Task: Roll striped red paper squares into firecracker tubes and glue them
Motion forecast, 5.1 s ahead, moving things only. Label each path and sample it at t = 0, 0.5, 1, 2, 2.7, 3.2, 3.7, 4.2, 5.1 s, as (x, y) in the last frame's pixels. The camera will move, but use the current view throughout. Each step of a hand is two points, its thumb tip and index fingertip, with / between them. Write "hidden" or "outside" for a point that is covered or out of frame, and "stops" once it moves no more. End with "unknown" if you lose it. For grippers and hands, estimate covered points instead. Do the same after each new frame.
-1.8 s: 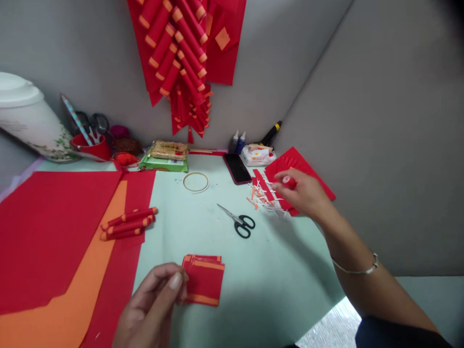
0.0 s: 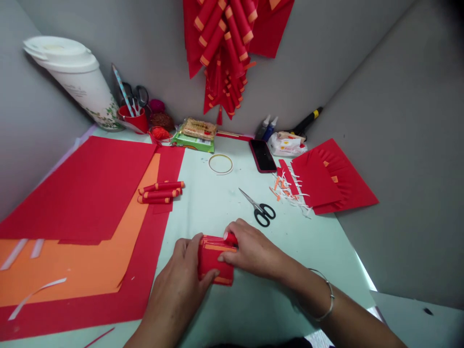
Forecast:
red marker with translucent cap: (230, 238) (245, 249) (243, 237) (252, 224) (248, 231) (247, 229) (252, 220) (259, 214) (242, 240)
stack of orange-striped red paper squares: (217, 259) (217, 250) (219, 241) (219, 241) (217, 235) (216, 242) (220, 217) (225, 210) (225, 210)
single orange-striped red paper square: (216, 263) (217, 253) (219, 245) (218, 239) (216, 231) (215, 235) (226, 250) (207, 232) (220, 254)
left hand: (207, 262)/(200, 236) (212, 252)/(201, 233) (209, 244)/(206, 227) (217, 237)/(206, 224) (206, 235)/(194, 230) (201, 237)/(195, 240) (204, 268)/(217, 277) (203, 236)/(189, 229) (215, 268)/(212, 253)
right hand: (223, 258)/(227, 243) (230, 255)/(229, 249) (231, 245)/(226, 232) (235, 227)/(230, 226) (229, 242)/(227, 236) (228, 240)/(228, 238) (235, 223)/(236, 225) (243, 213)/(243, 200) (227, 251)/(223, 238)

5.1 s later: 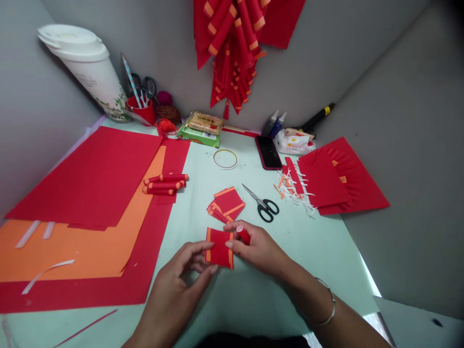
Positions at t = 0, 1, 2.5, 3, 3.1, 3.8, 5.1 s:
red marker with translucent cap: (243, 235) (250, 226) (245, 243) (235, 264) (236, 264) (237, 271) hidden
single orange-striped red paper square: (220, 247) (218, 228) (233, 263) stops
left hand: (215, 261)/(211, 246) (224, 247)/(219, 260) (210, 279)/(221, 278) (212, 279)/(221, 278) (213, 278)/(223, 278) (221, 274)/(224, 274) (231, 273)/(224, 273)
right hand: (227, 244)/(224, 232) (230, 231)/(236, 227) (248, 251)/(247, 245) (235, 270)/(230, 265) (239, 271)/(230, 263) (245, 279)/(239, 262) (244, 273)/(236, 266)

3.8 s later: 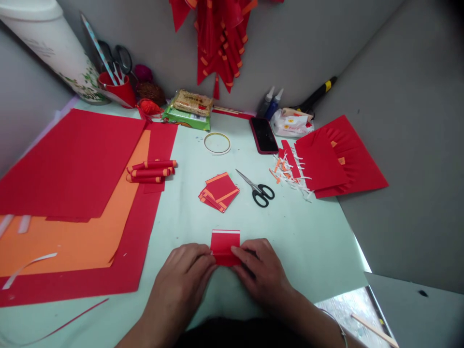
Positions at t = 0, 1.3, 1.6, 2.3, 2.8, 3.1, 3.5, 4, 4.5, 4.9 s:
left hand: (212, 261)/(216, 260) (223, 260)/(217, 260) (223, 255)/(218, 260) (221, 251)/(214, 260) (222, 250)/(215, 260) (218, 246)/(217, 252) (215, 262)/(226, 257) (216, 261)/(227, 254) (219, 253)/(219, 252) (211, 252)/(211, 244)
right hand: (237, 264)/(231, 248) (237, 259)/(229, 252) (237, 258)/(229, 252) (240, 255)/(233, 248) (236, 257)/(230, 257) (235, 254)/(229, 257) (233, 251)/(229, 255) (234, 255)/(230, 258) (230, 256)/(226, 263) (226, 251)/(226, 260)

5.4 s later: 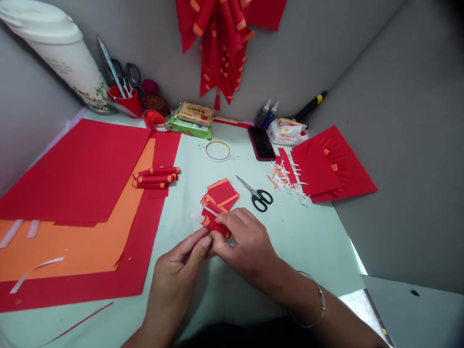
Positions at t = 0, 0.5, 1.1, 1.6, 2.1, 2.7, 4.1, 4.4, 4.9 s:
red marker with translucent cap: (207, 223) (196, 222) (199, 223) (202, 225) (203, 225) (205, 225) (205, 221) (201, 209) (195, 211)
single orange-striped red paper square: (213, 222) (205, 219) (207, 222) (207, 224) (207, 223) (207, 229) (205, 225) (204, 214) (200, 219)
left hand: (211, 239)/(210, 229) (206, 227)/(209, 230) (208, 229)/(208, 224) (207, 231)/(207, 224) (205, 231)/(207, 221) (206, 234)/(210, 221) (206, 228)/(210, 222) (208, 218)/(210, 220) (204, 215)/(206, 216)
right hand: (223, 227)/(215, 227) (209, 231)/(204, 235) (212, 233)/(201, 225) (214, 238)/(203, 226) (207, 246)/(201, 222) (207, 245)/(205, 223) (207, 255)/(206, 222) (216, 235)/(208, 213) (212, 244)/(208, 216)

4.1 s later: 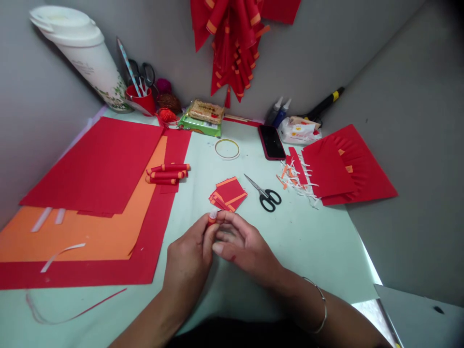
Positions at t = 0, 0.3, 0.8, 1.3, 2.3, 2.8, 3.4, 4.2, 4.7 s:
red marker with translucent cap: (213, 217) (210, 206) (204, 207) (196, 207) (195, 208) (201, 207) (212, 211) (213, 215) (212, 216)
single orange-striped red paper square: (212, 221) (213, 211) (208, 216) (201, 212) (204, 214) (210, 214) (215, 214) (216, 217) (213, 220)
left hand: (214, 225)/(218, 219) (216, 215)/(218, 217) (212, 211)/(213, 213) (201, 206)/(203, 206) (202, 208)/(204, 210) (212, 213)/(212, 217) (216, 220)/(217, 211) (215, 223)/(218, 215) (214, 224)/(218, 216)
right hand: (214, 251)/(214, 218) (223, 232)/(216, 210) (220, 240)/(216, 213) (214, 248)/(213, 219) (209, 248)/(205, 224) (211, 249)/(204, 225) (215, 246)/(212, 218) stops

